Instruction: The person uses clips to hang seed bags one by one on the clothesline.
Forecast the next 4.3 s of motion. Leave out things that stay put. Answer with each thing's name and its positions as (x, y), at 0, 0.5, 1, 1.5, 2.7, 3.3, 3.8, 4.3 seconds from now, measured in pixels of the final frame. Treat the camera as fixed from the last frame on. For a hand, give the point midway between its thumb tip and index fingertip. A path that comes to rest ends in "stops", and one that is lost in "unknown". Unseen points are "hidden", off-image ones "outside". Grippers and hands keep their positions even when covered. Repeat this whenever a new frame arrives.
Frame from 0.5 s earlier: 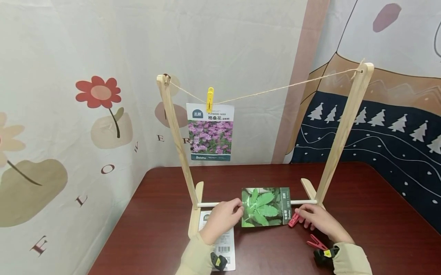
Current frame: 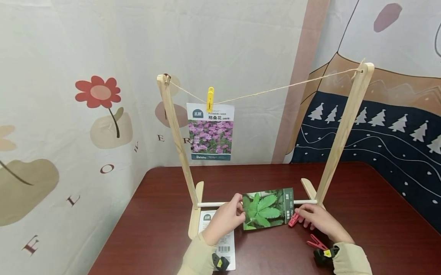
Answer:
green leaf seed bag: (267, 209) (267, 209) (266, 211) (261, 205) (263, 188) (265, 178) (276, 173) (281, 165)
red clothes clip: (294, 219) (294, 215) (295, 213) (293, 207) (296, 204) (301, 198) stops
left hand: (238, 208) (240, 201) (239, 206) (235, 205) (235, 199) (238, 192) (247, 189) (252, 182)
right hand: (291, 214) (290, 210) (290, 209) (292, 205) (292, 201) (299, 196) stops

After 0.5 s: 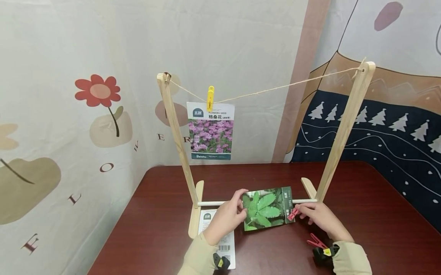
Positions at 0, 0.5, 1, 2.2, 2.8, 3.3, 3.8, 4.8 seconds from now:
green leaf seed bag: (267, 209) (266, 210) (261, 204) (263, 187) (265, 178) (276, 172) (281, 164) (295, 170)
red clothes clip: (294, 214) (295, 213) (293, 207) (296, 203) (301, 197) (303, 195) (304, 198) (304, 200)
left hand: (240, 201) (239, 206) (235, 204) (235, 199) (238, 192) (247, 188) (252, 181) (259, 179)
right hand: (290, 209) (290, 208) (292, 205) (292, 201) (299, 195) stops

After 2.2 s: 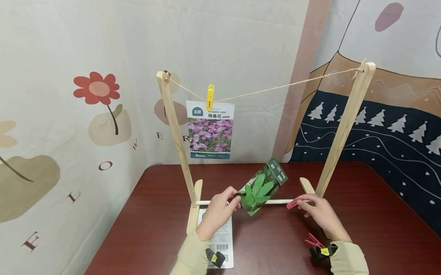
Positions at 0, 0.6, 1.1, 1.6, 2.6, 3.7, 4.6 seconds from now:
green leaf seed bag: (262, 187) (264, 178) (275, 172) (280, 164) (294, 170) (279, 155) (277, 150)
red clothes clip: (294, 203) (299, 197) (302, 195) (302, 198) stops
left hand: (234, 198) (237, 191) (246, 188) (251, 181) (258, 179) (248, 171) (246, 168)
right hand: (291, 200) (297, 195) stops

